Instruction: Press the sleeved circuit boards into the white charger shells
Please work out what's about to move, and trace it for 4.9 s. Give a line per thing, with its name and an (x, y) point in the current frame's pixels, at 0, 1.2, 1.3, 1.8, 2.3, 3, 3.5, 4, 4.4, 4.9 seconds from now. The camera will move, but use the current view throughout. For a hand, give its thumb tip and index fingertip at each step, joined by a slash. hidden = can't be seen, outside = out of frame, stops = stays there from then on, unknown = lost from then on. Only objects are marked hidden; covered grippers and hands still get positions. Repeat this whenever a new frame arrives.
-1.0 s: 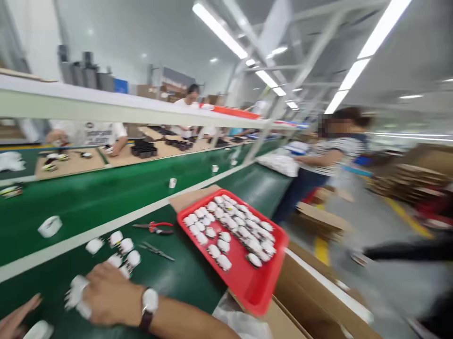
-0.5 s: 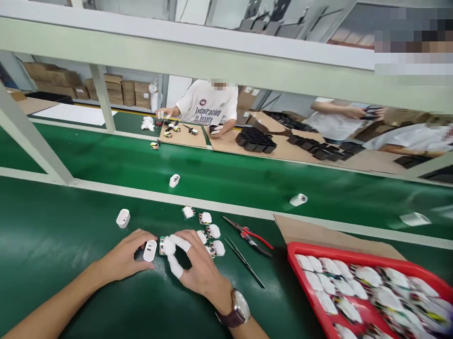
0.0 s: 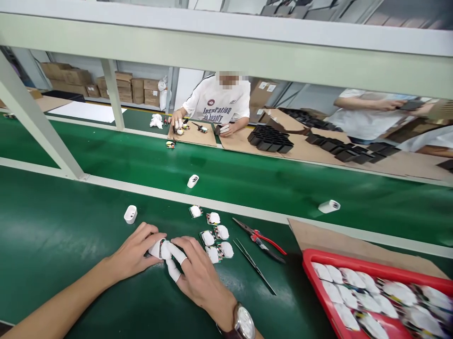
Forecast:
white charger shell: (156, 249) (163, 250) (164, 250) (162, 233) (135, 169) (156, 176) stops
white charger shell: (130, 214) (130, 214) (130, 214) (130, 214) (130, 214) (146, 237) (158, 245) (159, 246) (161, 252) (162, 251)
white-sleeved circuit board: (195, 211) (195, 211) (195, 211) (195, 211) (194, 208) (170, 240) (170, 247) (168, 247) (167, 254) hidden
left hand: (162, 255)/(167, 238) (162, 257)/(170, 255) (162, 258)/(172, 257) (162, 224)/(158, 226) (145, 173)/(141, 168) (149, 253)/(156, 219) (159, 252)/(161, 223) (160, 252)/(165, 225) (161, 259)/(167, 230) (158, 256)/(166, 246)
right hand: (176, 258)/(168, 253) (174, 257)/(165, 246) (179, 252)/(171, 237) (184, 249)/(174, 243) (196, 226)/(192, 219) (175, 252)/(166, 235) (179, 257)/(170, 240) (178, 259)/(168, 236) (171, 263)/(167, 256) (178, 257)/(166, 248)

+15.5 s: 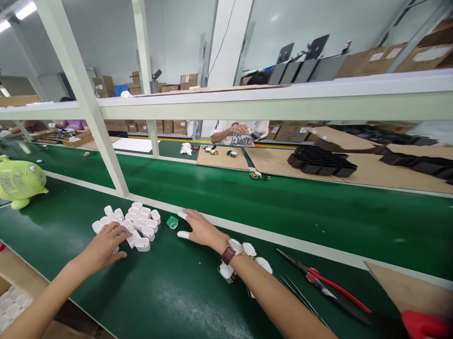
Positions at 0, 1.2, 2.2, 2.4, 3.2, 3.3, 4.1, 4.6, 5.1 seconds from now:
white charger shell: (132, 237) (187, 248) (191, 266) (194, 268) (199, 271) (199, 270) (201, 267) (201, 267) (209, 262)
white-sleeved circuit board: (172, 222) (206, 271) (212, 259) (212, 257) (206, 254) (205, 254) hidden hidden hidden
left hand: (123, 249)/(131, 235) (189, 260)/(191, 236) (197, 283)/(199, 259) (199, 281)/(201, 260) (201, 288)/(205, 269) (200, 286)/(205, 271) (194, 280)/(205, 274) (194, 279)/(204, 276) (196, 278)/(204, 279)
right hand: (182, 233)/(179, 216) (213, 296)/(204, 290) (217, 284)/(211, 266) (215, 286)/(207, 270) (207, 288)/(204, 277) (203, 288)/(200, 278) (212, 288)/(200, 282) (206, 282)/(197, 268) (214, 283)/(206, 266)

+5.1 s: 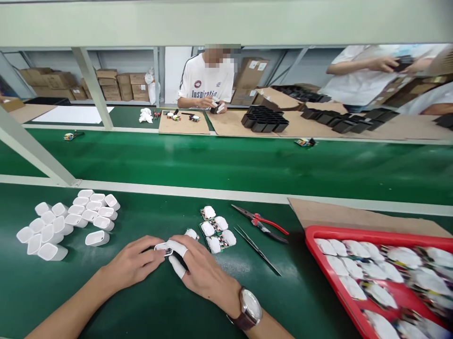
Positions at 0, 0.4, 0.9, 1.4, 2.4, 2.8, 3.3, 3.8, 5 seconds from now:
white charger shell: (163, 249) (167, 241) (151, 171) (293, 182) stops
white charger shell: (97, 238) (97, 238) (97, 238) (108, 242) (157, 240) (161, 242) (157, 247) (165, 251) (171, 245)
white-sleeved circuit board: (191, 234) (189, 237) (178, 238) (178, 238) (178, 254) (176, 246) (172, 246) (170, 251) hidden
left hand: (158, 258)/(165, 258) (162, 243)/(166, 246) (147, 174)/(145, 171) (105, 248)/(104, 248) (159, 255)/(161, 226) (161, 250)/(165, 226) (163, 252)/(167, 229) (165, 260)/(170, 237) (164, 254)/(171, 258)
right hand: (176, 257)/(167, 244) (193, 246)/(194, 244) (194, 248)/(185, 237) (198, 238)/(186, 226) (182, 260)/(173, 243) (184, 253)/(176, 242) (188, 255)/(174, 247) (173, 263)/(166, 252) (177, 255)/(170, 244)

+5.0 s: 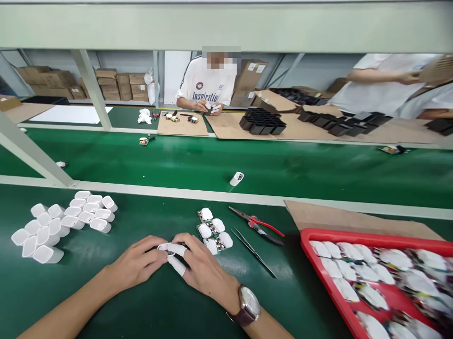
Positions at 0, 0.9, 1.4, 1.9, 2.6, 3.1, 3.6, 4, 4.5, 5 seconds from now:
white charger shell: (166, 249) (133, 171) (141, 178) stops
white charger shell: (101, 225) (101, 225) (124, 238) (152, 240) (159, 246) (159, 247) (161, 247) (162, 248) (164, 247) (169, 252)
white-sleeved circuit board: (211, 246) (211, 246) (206, 263) (171, 253) (169, 247) (166, 248) (168, 248) (169, 248) (166, 247) hidden
left hand: (160, 257)/(168, 260) (128, 179)/(121, 177) (123, 242)/(121, 242) (155, 264)/(153, 244) (156, 251)/(164, 225) (158, 254)/(166, 228) (161, 255)/(166, 231) (161, 256)/(168, 234) stops
right hand: (174, 258)/(166, 246) (213, 223)/(205, 217) (205, 262)/(203, 254) (180, 265)/(171, 253) (179, 258)/(170, 243) (178, 258)/(167, 244) (179, 259)/(168, 246) (183, 261)/(172, 258) (171, 263)/(166, 250) (176, 258)/(165, 251)

